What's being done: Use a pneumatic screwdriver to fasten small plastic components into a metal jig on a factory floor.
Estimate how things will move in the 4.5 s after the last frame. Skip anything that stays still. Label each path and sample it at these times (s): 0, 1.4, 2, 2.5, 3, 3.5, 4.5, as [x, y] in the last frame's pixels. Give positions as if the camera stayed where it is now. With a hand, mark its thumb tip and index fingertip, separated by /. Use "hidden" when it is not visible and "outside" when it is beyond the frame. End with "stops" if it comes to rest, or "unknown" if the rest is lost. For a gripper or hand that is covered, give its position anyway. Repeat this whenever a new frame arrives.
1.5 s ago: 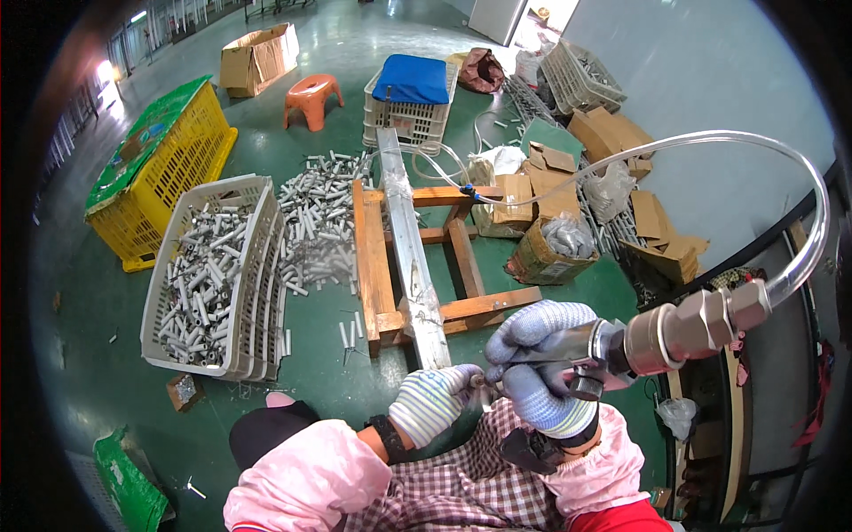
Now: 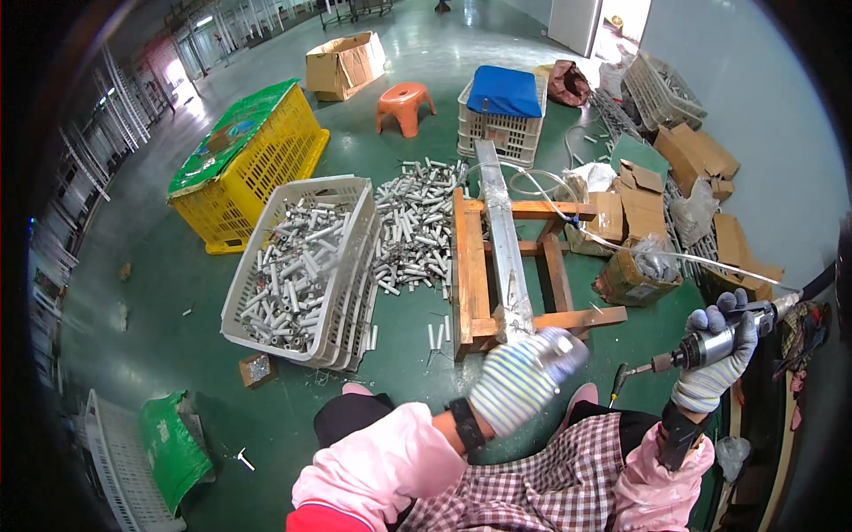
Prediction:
pneumatic screwdriver: [716, 342] [676, 342] [664, 337] [673, 338] [676, 345] [681, 343] [697, 362]
small gray tubular component: [431, 336] [431, 336] [423, 347] [407, 296] [566, 370] [579, 380] [572, 388]
left hand: [579, 361]/[567, 342] [415, 355]/[418, 341] [415, 358]/[415, 356] [406, 299]/[402, 296] [552, 388]/[551, 389] [559, 389]/[568, 391] [551, 399]/[560, 380]
right hand: [751, 322]/[742, 293] [710, 302]/[693, 288] [697, 297]/[679, 285] [700, 304]/[684, 290] [705, 310]/[692, 296] [709, 310]/[695, 295] [682, 363]/[695, 311]

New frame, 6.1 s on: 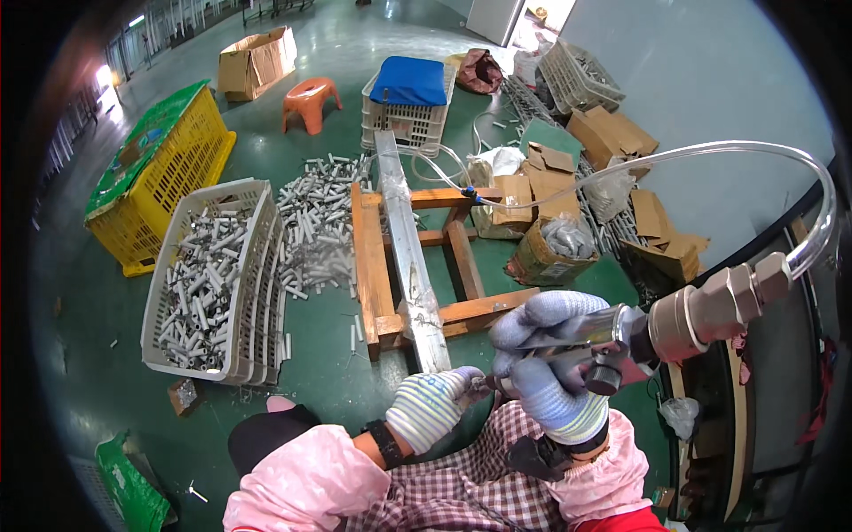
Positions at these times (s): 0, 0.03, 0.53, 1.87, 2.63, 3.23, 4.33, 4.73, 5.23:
pneumatic screwdriver: [588, 354] [589, 355] [582, 348] [629, 323] [618, 322] [616, 321] [583, 324] [582, 319] [568, 322]
small gray tubular component: [475, 384] [475, 385] [469, 385] [479, 394] [469, 388] [490, 376] hidden hidden hidden
left hand: [471, 394]/[472, 380] [470, 395]/[472, 380] [477, 394]/[475, 383] [492, 390]/[492, 373] [478, 408]/[490, 372] [499, 384]/[498, 364] [287, 334]/[286, 333] [342, 367]/[334, 365] [349, 345]/[351, 339]
right hand: [514, 372]/[531, 307] [514, 375]/[528, 312] [511, 370]/[534, 312] [655, 299]/[647, 269] [639, 298]/[628, 282] [650, 293]/[639, 272] [616, 286]/[597, 269] [613, 279]/[590, 262] [594, 274]/[571, 262]

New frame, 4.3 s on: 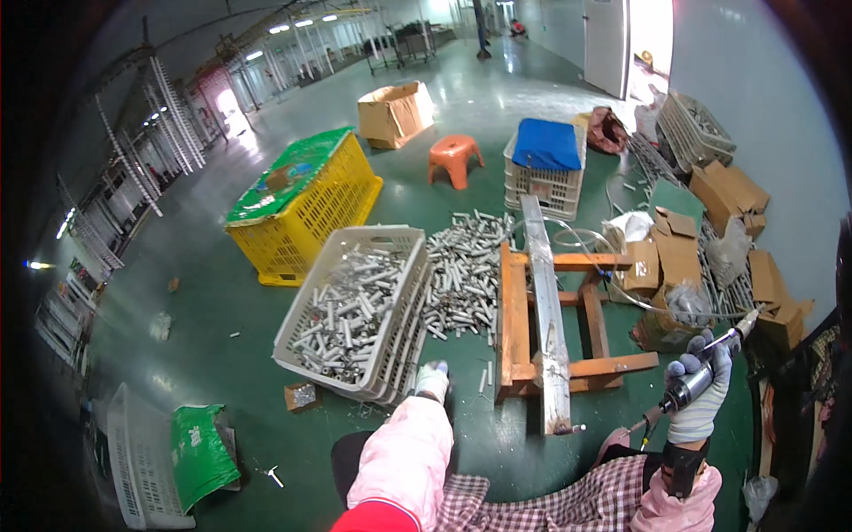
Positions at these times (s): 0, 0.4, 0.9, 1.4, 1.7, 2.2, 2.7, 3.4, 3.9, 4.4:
pneumatic screwdriver: [695, 380] [694, 376] [683, 378] [688, 381] [691, 372] [700, 383] [704, 383] [715, 380] [700, 383] [664, 381]
small gray tubular component: [482, 380] [482, 380] [496, 370] [473, 369] [460, 335] [618, 399] [615, 415] [610, 413] [608, 414] [598, 424]
left hand: [440, 363]/[439, 363] [480, 403]/[473, 401] [492, 386]/[495, 381] [467, 376]/[468, 372] [455, 342]/[458, 337] [595, 415]/[600, 405] [592, 424]/[597, 421] [594, 427]/[590, 420] [591, 429]/[588, 422] [592, 429]/[595, 423]
right hand: [724, 348]/[711, 333] [722, 341]/[707, 327] [709, 338]/[693, 327] [719, 343]/[703, 335] [715, 340]/[700, 330] [726, 351]/[714, 340] [730, 349]/[718, 336] [701, 375]/[711, 337] [661, 387]/[684, 345] [614, 395]/[630, 357]

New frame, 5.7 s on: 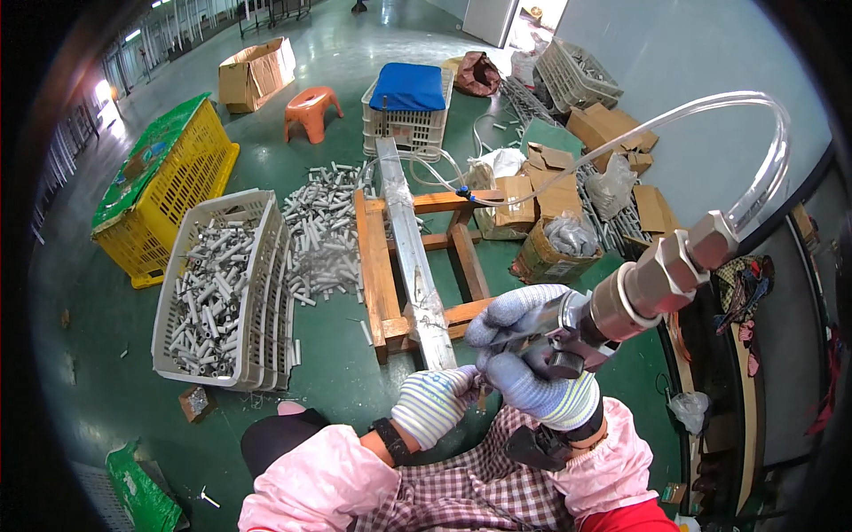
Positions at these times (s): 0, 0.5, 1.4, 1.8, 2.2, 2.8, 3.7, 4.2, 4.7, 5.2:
pneumatic screwdriver: [552, 340] [554, 342] [575, 343] [622, 317] [636, 316] [632, 331] [586, 338] [589, 330] [570, 351] [566, 349]
left hand: [477, 387]/[475, 374] [486, 392]/[476, 380] [486, 394]/[476, 381] [498, 392]/[482, 380] [511, 401]/[500, 382] [495, 388]/[501, 373] [489, 389]/[489, 372] [492, 389]/[488, 372] [483, 388]/[481, 378] [481, 390]/[481, 379]
right hand: [489, 366]/[494, 309] [488, 358]/[498, 321] [509, 362]/[530, 301] [638, 301]/[634, 258] [658, 301]/[652, 261] [660, 317]/[652, 268] [558, 344]/[572, 289] [574, 320]/[587, 279] [506, 359]/[525, 318] [502, 364]/[518, 309]

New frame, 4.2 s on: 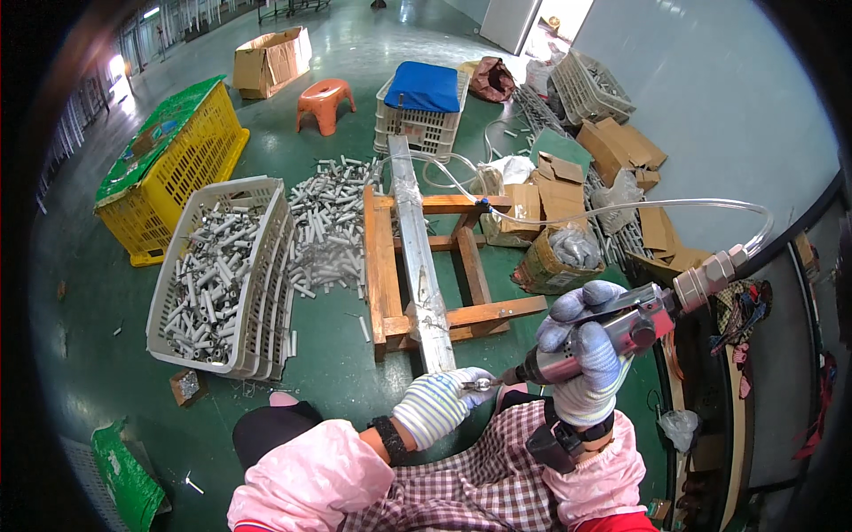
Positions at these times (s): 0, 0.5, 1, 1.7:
pneumatic screwdriver: [596, 340] [579, 361] stops
right hand: [584, 330]/[598, 291] [516, 365]/[537, 325] [511, 369]/[530, 316] [514, 378]/[534, 326]

